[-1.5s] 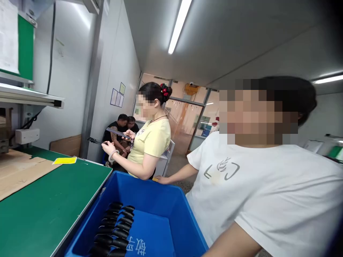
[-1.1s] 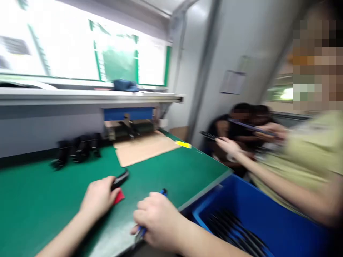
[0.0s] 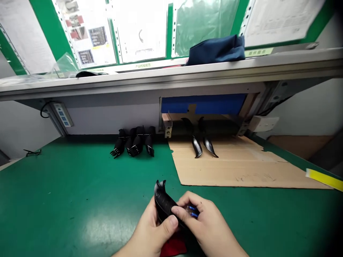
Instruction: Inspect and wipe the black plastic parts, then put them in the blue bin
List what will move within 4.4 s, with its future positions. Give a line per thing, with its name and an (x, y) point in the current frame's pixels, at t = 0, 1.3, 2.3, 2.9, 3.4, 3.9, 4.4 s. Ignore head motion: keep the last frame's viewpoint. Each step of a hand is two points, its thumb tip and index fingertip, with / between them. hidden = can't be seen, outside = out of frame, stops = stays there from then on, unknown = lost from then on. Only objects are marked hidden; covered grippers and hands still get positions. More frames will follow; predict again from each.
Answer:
blue utility knife: (193, 211) (207, 212) (181, 230) (203, 206) (216, 211) (191, 215) (200, 212)
pair of curved black plastic shells: (168, 206) (161, 206) (151, 195) (155, 196) (157, 202) (152, 213) (165, 205)
left hand: (174, 214)/(175, 196) (164, 217)/(165, 197) (151, 192)/(155, 184) (155, 199)/(155, 185) (160, 206)/(156, 190) (158, 206)/(150, 199) (162, 201)/(161, 198)
right hand: (174, 203)/(181, 212) (182, 228)/(189, 228) (165, 232)/(174, 227) (176, 220)/(178, 204) (176, 215)/(187, 221) (182, 231)/(185, 220) (187, 202)/(180, 201)

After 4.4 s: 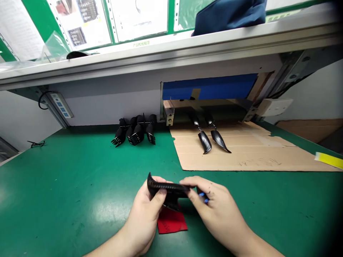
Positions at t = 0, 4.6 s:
blue utility knife: (203, 196) (273, 166)
pair of curved black plastic shells: (212, 141) (237, 146)
pair of curved black plastic shells: (202, 119) (212, 135)
thin black plastic runner: (206, 128) (221, 134)
left hand: (163, 186)/(163, 183) (150, 211)/(153, 195)
right hand: (189, 187)/(182, 187) (246, 155)/(251, 157)

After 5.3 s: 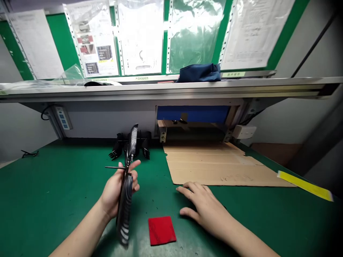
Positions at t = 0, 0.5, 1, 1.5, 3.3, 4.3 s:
blue utility knife: (219, 191) (196, 202) stops
red wiping cloth: (162, 231) (172, 183) (161, 207) (168, 194) (176, 207) (176, 207)
pair of curved black plastic shells: (125, 211) (123, 216) (136, 229) (135, 230) hidden (106, 208)
pair of curved black plastic shells: (132, 143) (145, 172) (161, 183) (160, 183) hidden (150, 204)
thin black plastic runner: (123, 168) (130, 190) (143, 205) (144, 203) hidden (133, 187)
left hand: (124, 163)/(138, 162) (140, 181)/(154, 184) (149, 191)/(144, 229) (152, 196)/(153, 225) (155, 254)/(141, 250) (127, 172)/(122, 184)
right hand: (179, 211)/(175, 192) (169, 189)/(167, 177) (165, 206)/(156, 194) (169, 199)/(162, 188) unknown

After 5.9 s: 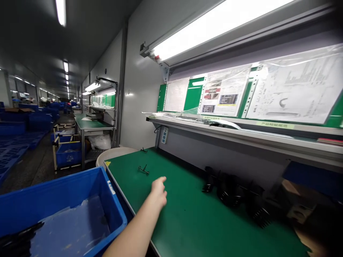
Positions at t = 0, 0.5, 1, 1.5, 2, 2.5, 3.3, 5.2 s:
left hand: (169, 174)/(171, 177) outside outside outside outside outside outside unknown

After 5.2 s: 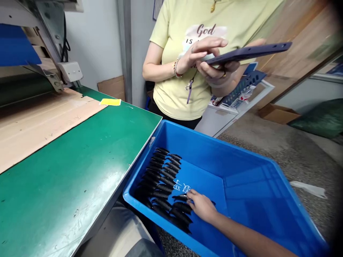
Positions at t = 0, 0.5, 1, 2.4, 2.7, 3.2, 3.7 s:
right hand: (188, 200)/(191, 201) (189, 195)/(190, 194) (102, 177)/(106, 158) unknown

